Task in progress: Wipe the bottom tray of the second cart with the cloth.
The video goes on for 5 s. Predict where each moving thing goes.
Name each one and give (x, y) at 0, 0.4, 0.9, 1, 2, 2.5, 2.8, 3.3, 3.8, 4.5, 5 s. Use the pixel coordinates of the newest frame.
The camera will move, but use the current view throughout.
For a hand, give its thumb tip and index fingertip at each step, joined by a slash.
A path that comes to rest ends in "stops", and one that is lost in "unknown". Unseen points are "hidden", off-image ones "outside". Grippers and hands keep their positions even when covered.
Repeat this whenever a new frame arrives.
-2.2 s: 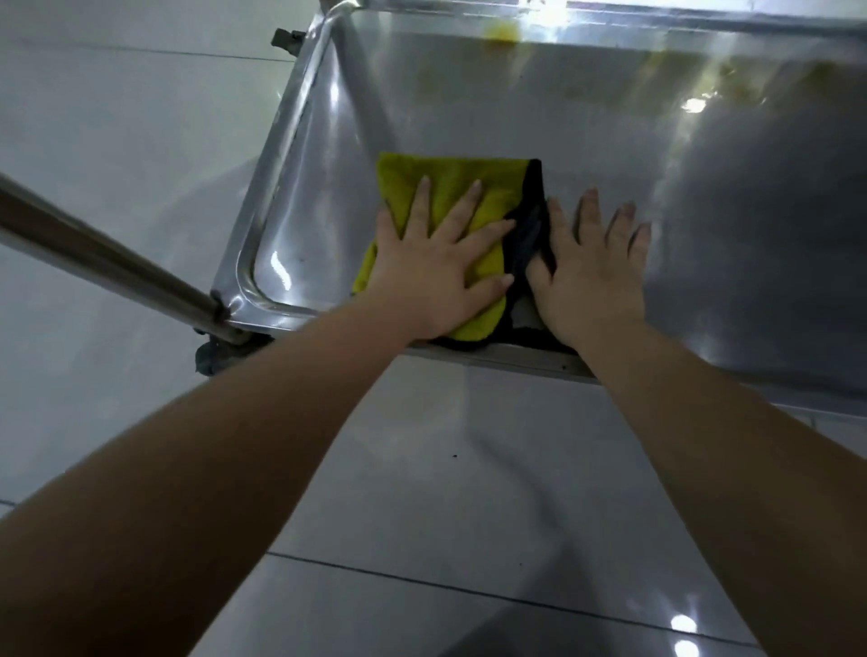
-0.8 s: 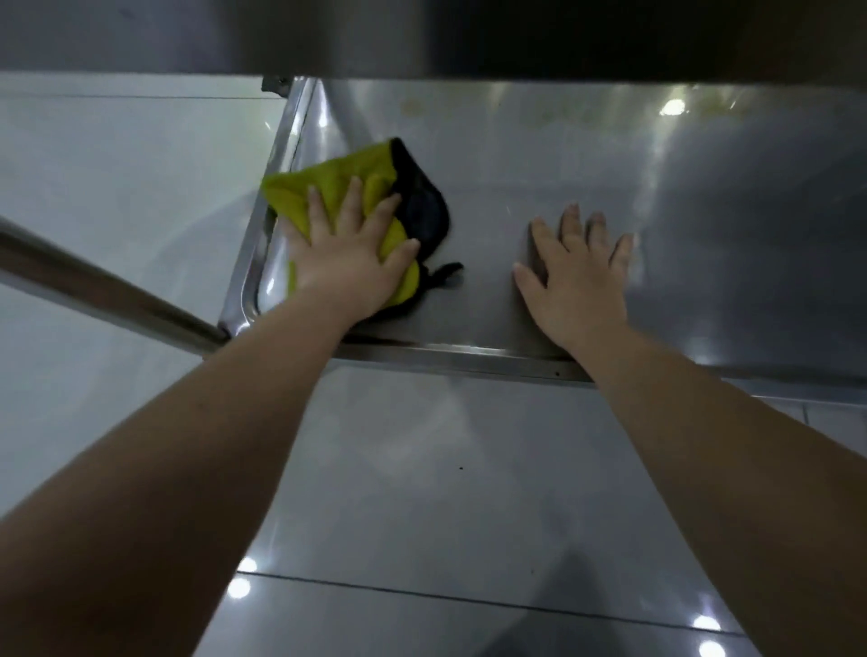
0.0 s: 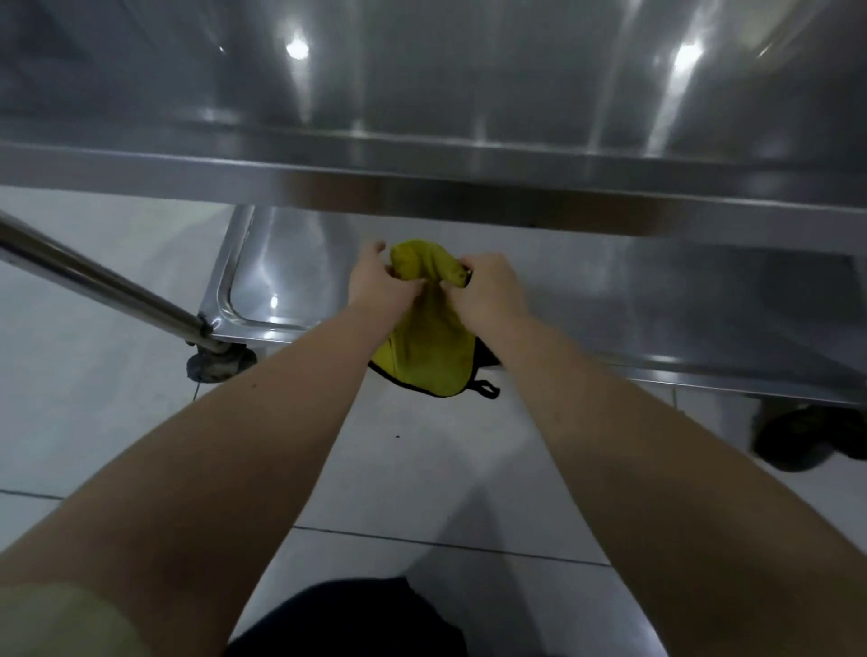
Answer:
yellow cloth with black trim: (431, 322) (323, 287) hidden hidden hidden hidden hidden hidden hidden hidden hidden
left hand: (423, 282)/(388, 243) (277, 314)/(235, 260) unknown
right hand: (443, 279)/(450, 274) (383, 316)/(384, 277) unknown

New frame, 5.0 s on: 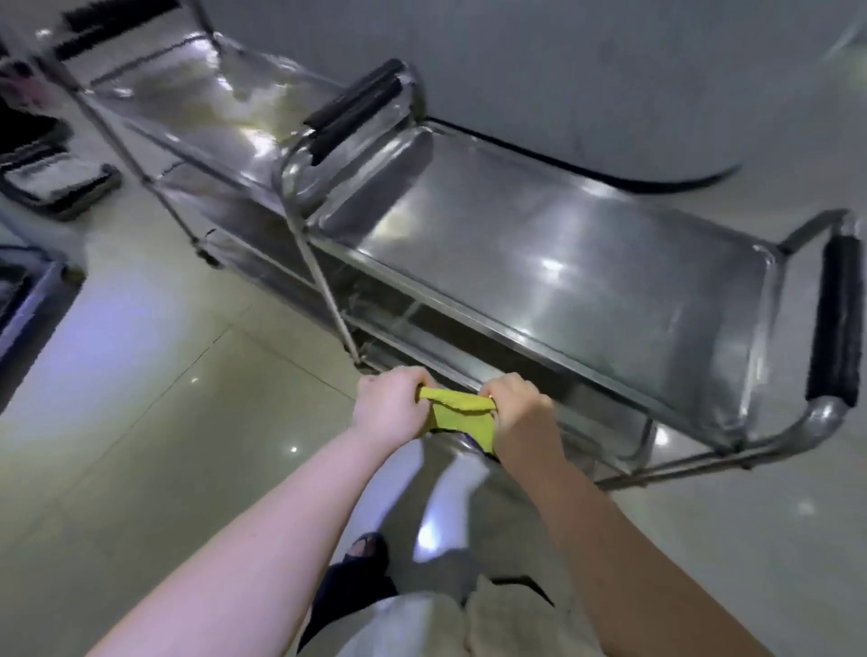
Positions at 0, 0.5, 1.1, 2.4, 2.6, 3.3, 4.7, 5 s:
yellow cloth with black trim: (458, 413) (533, 449) (589, 405) (545, 388) (531, 383) (469, 348) (453, 332) (443, 327)
left hand: (417, 399)/(431, 390) (509, 443)/(512, 442) (516, 349)/(525, 332) (509, 338)/(520, 327) (502, 330)/(512, 319) (443, 314)/(458, 302) (473, 333)/(476, 314) (452, 319)/(452, 301)
right hand: (489, 418)/(481, 400) (560, 458)/(557, 439) (564, 395)/(589, 385) (512, 369)/(529, 352) (500, 365)/(512, 347) (437, 336)/(450, 318) (482, 334)/(495, 319) (475, 333)/(492, 317)

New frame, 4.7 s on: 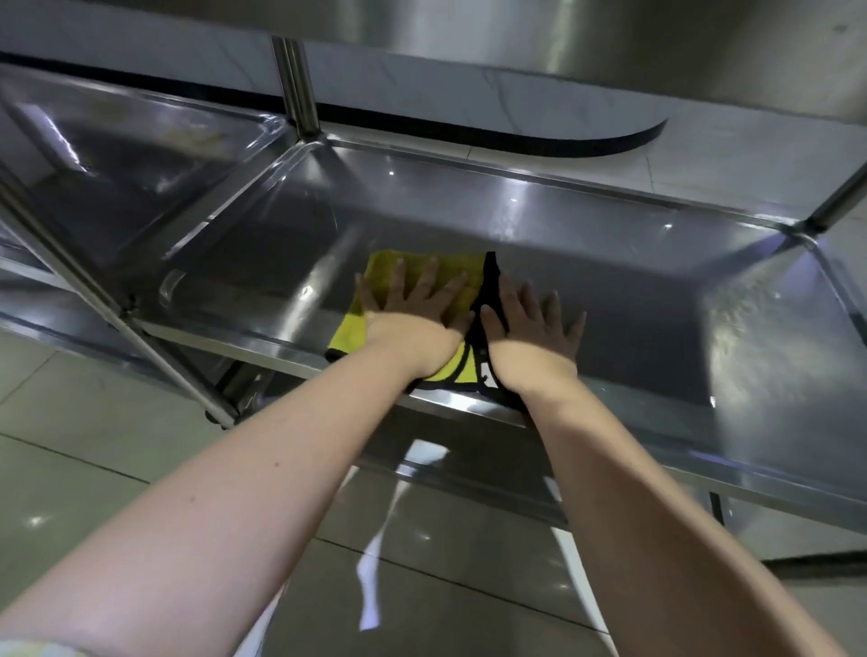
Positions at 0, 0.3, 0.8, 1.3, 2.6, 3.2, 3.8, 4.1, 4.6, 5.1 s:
yellow cloth with black trim: (420, 318) (395, 313) (402, 310) (367, 301) (220, 276) (447, 339) (441, 312) (539, 299) (530, 404) (498, 528)
left hand: (466, 310)/(461, 271) (413, 289)/(404, 256) (473, 320)/(459, 271) (431, 305)/(419, 260) (269, 280)/(256, 245) (474, 323)/(475, 301) (434, 307)/(378, 272) (476, 298)/(462, 287) (481, 347)/(524, 328) (454, 545)/(477, 546)
right hand: (487, 307)/(505, 273) (472, 308)/(498, 270) (480, 309)/(494, 280) (443, 305)/(469, 274) (433, 310)/(457, 274) (502, 278)/(511, 252) (467, 252)/(477, 234) (607, 338)/(626, 268) (567, 399)/(571, 375) (548, 579)/(543, 575)

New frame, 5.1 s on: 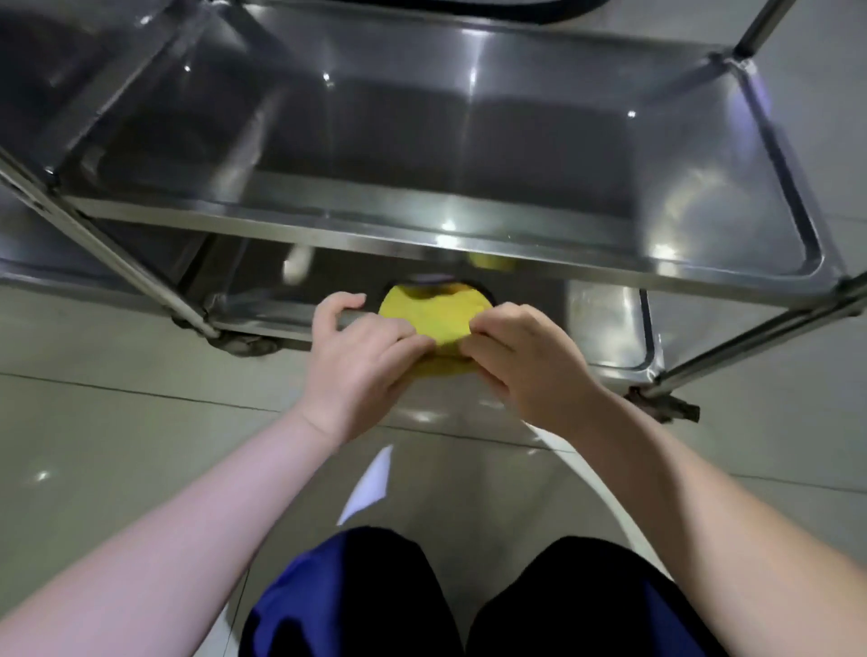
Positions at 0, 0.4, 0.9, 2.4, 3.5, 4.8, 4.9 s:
yellow cloth with black trim: (436, 322) (529, 442) (615, 347) (578, 315) (531, 303) (479, 311) (428, 304)
left hand: (401, 341)/(420, 338) (527, 423)/(528, 418) (542, 341)/(540, 317) (482, 313)/(487, 288) (481, 305)/(483, 278) (377, 295)/(379, 265) (370, 291)/(370, 262)
right hand: (480, 355)/(476, 353) (564, 440)/(552, 421) (587, 330)/(600, 293) (550, 302)/(560, 275) (493, 300)/(498, 273) (440, 299)/(454, 273) (385, 303)/(394, 272)

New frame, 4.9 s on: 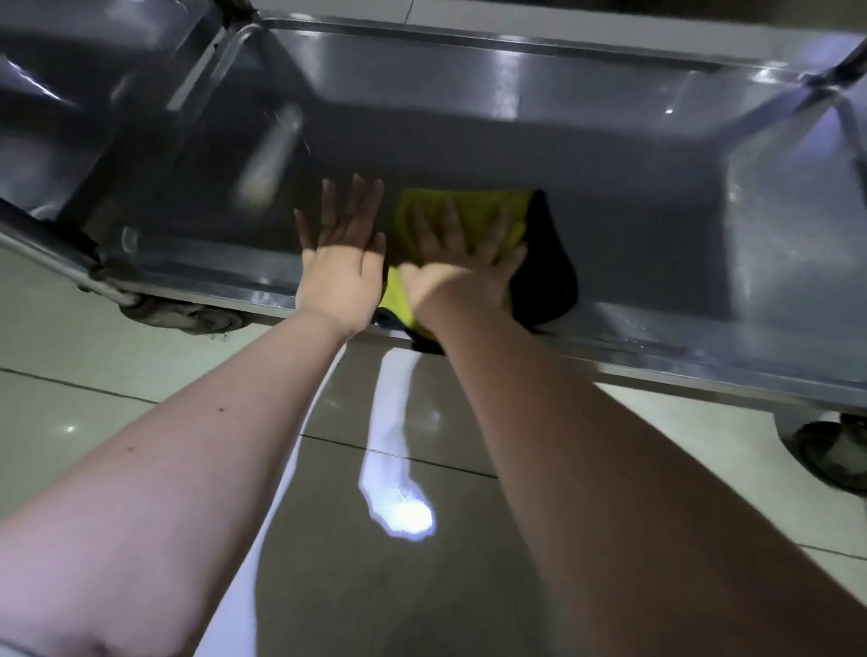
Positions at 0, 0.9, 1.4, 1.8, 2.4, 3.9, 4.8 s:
yellow cloth with black trim: (474, 264) (450, 267) (423, 267) (322, 253) (225, 228) (201, 234) (462, 305)
left hand: (371, 235)/(373, 179) (381, 233)/(383, 186) (483, 260)/(467, 212) (380, 248)/(361, 200) (281, 227)/(250, 180) (251, 237)/(226, 196) (428, 284)/(399, 237)
right hand: (399, 258)/(417, 204) (376, 267)/(374, 221) (499, 246)/(517, 200) (405, 242)/(409, 197) (388, 253)/(406, 206) (403, 237)/(430, 209) (493, 269)/(509, 235)

